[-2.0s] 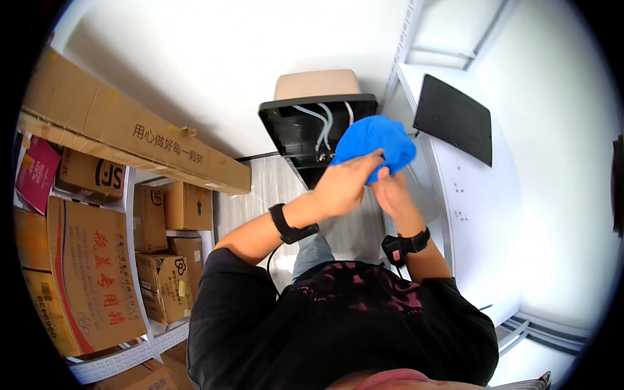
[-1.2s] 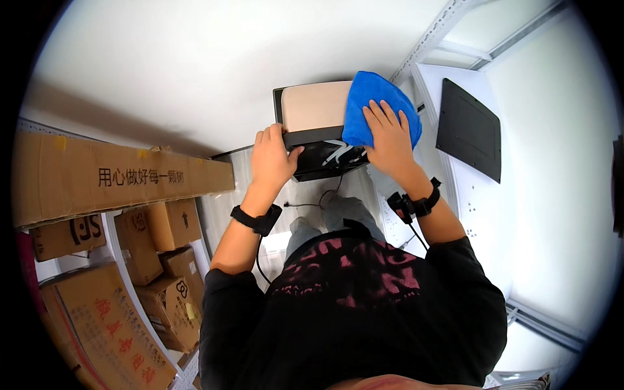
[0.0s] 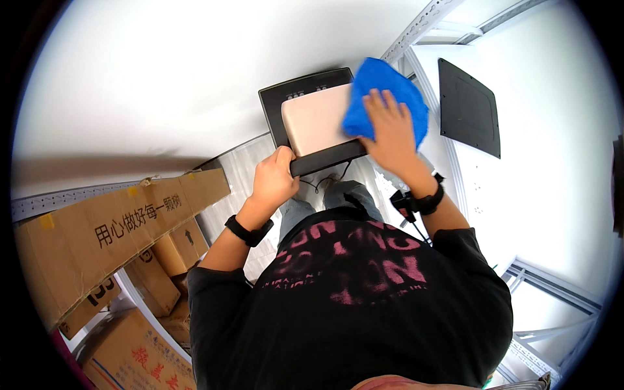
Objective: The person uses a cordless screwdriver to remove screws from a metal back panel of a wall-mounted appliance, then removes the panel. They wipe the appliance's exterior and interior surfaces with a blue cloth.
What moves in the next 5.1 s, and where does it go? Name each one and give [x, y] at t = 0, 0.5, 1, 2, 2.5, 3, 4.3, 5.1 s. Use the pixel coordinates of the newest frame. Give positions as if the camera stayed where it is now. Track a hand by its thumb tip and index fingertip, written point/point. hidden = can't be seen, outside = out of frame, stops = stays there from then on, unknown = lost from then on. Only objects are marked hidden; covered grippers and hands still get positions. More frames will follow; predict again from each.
blue cloth: [386, 100] [350, 100] [333, 94] [380, 114] [368, 114] [402, 110] [300, 139] [410, 106]
left hand: [292, 169]/[290, 159] [291, 166]/[288, 154] [294, 166]/[289, 154] [295, 163]/[290, 159] [288, 162]/[284, 158] [291, 165]/[288, 162] [299, 175]/[290, 147] [285, 170]/[282, 159]
right hand: [362, 136]/[369, 97] [329, 143]/[326, 102] [309, 136]/[306, 99] [365, 156]/[364, 134] [359, 155]/[358, 132] [380, 144]/[389, 123] [287, 184]/[263, 161] [398, 132]/[407, 105]

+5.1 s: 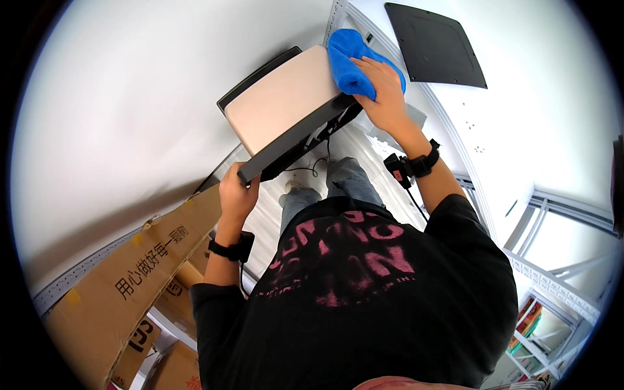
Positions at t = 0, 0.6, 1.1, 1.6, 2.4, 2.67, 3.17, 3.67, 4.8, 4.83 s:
blue cloth: [358, 64] [359, 70] [363, 77] [369, 78] [361, 73] [325, 82] [259, 117] [242, 139] [235, 157] [236, 156]
left hand: [257, 174]/[249, 165] [360, 110]/[362, 85] [346, 112]/[356, 93] [348, 110]/[361, 91] [337, 124]/[324, 107] [252, 169]/[239, 168] [261, 180]/[246, 169] [260, 187]/[239, 172] [240, 184]/[239, 163] [241, 184]/[240, 164]
right hand: [355, 96]/[353, 64] [369, 100]/[365, 71] [375, 95]/[368, 75] [375, 79]/[365, 78] [375, 96]/[366, 76] [343, 124]/[324, 105] [290, 165]/[250, 143] [264, 181]/[236, 174] [274, 163]/[262, 151] [274, 164]/[263, 152]

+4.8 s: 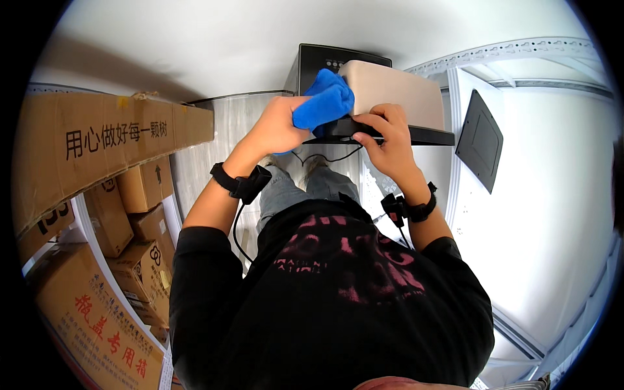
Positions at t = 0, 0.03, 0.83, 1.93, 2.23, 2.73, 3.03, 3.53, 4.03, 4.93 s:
blue cloth: [325, 101] [326, 101] [316, 113] [334, 103] [334, 101] [331, 105] [331, 101] [332, 104] [313, 79] [322, 76]
left hand: [307, 127]/[322, 109] [307, 126]/[322, 110] [302, 131]/[306, 124] [323, 128]/[327, 117] [320, 119]/[326, 105] [325, 131]/[329, 116] [322, 121]/[325, 108] [326, 130]/[323, 117] [324, 91]/[319, 76] [324, 80]/[324, 66]

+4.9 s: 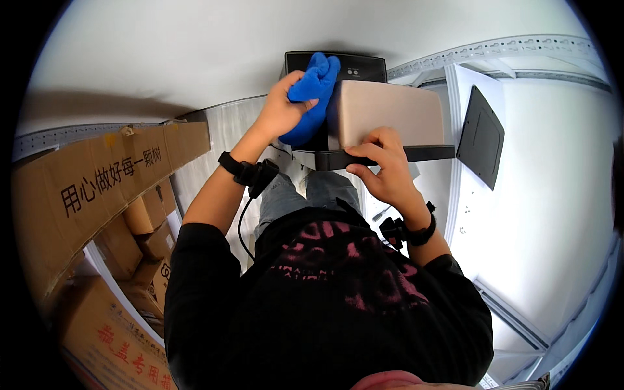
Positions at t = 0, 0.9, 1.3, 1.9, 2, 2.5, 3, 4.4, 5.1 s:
blue cloth: [312, 96] [467, 106] [429, 115] [449, 130] [453, 134] [432, 181] [349, 152] [326, 159] [324, 159]
left hand: [314, 99]/[313, 84] [394, 158]/[409, 136] [381, 142]/[375, 106] [379, 131]/[375, 101] [382, 133]/[377, 104] [323, 148]/[314, 125] [306, 149]/[306, 133] [298, 160]/[303, 144] [292, 162]/[302, 138]
right hand: [351, 169]/[353, 152] [480, 121]/[484, 102] [419, 158]/[417, 139] [444, 156]/[450, 139] [445, 156]/[456, 140] [420, 190]/[440, 185] [325, 158]/[341, 150] [314, 166]/[327, 155] [312, 168]/[315, 157]

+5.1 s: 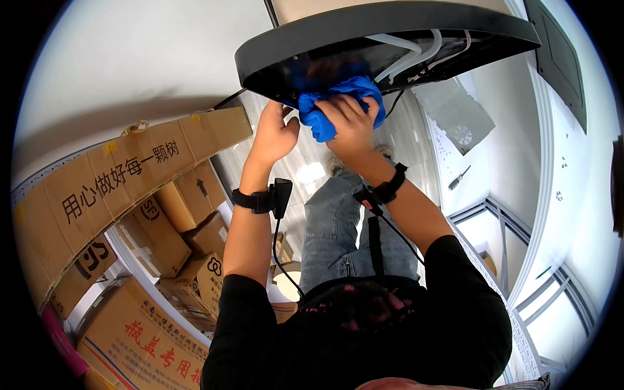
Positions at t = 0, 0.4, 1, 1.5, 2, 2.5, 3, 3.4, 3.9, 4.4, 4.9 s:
blue cloth: [339, 104] [373, 120] [357, 111] [345, 111] [343, 111] [335, 114] [361, 93] [356, 87] [361, 85] [347, 99] [432, 119]
left hand: [295, 118]/[297, 83] [303, 115]/[300, 93] [304, 109]/[301, 95] [308, 108]/[301, 94] [303, 98]/[288, 84] [297, 97]/[286, 87] [294, 99]/[285, 89] [287, 99]/[280, 87] [285, 96]/[281, 90] [282, 95]/[276, 87] [294, 122]/[285, 112]
right hand: [327, 121]/[323, 103] [362, 137]/[375, 115] [345, 124]/[332, 103] [338, 128]/[327, 103] [339, 131]/[326, 104] [332, 126]/[336, 94] [351, 100]/[375, 70] [344, 95]/[368, 64] [348, 95]/[368, 65] [343, 103]/[360, 79] [422, 130]/[436, 111]

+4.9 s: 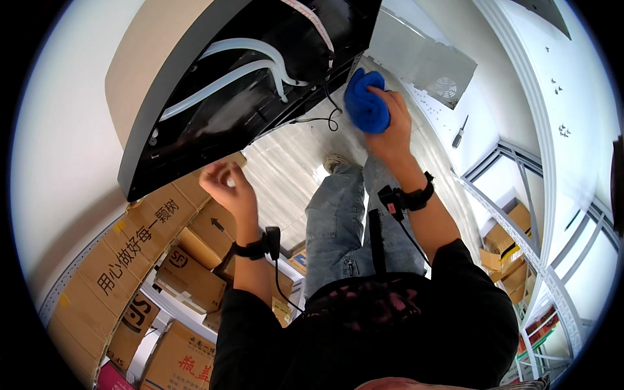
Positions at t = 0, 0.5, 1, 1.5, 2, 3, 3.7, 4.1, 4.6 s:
blue cloth: [367, 100] [367, 78] [356, 75] [364, 76] [377, 75] [359, 78] [357, 75] [372, 82] [365, 76]
left hand: [235, 162]/[223, 158] [336, 109]/[320, 75] [330, 106]/[316, 75] stops
right hand: [362, 115]/[366, 90] [362, 95]/[358, 63] [357, 87]/[357, 43] [367, 91]/[363, 48] [373, 83]/[357, 47] [358, 91]/[352, 60] [345, 88]/[334, 62] [375, 99]/[361, 70] [363, 86]/[347, 62]

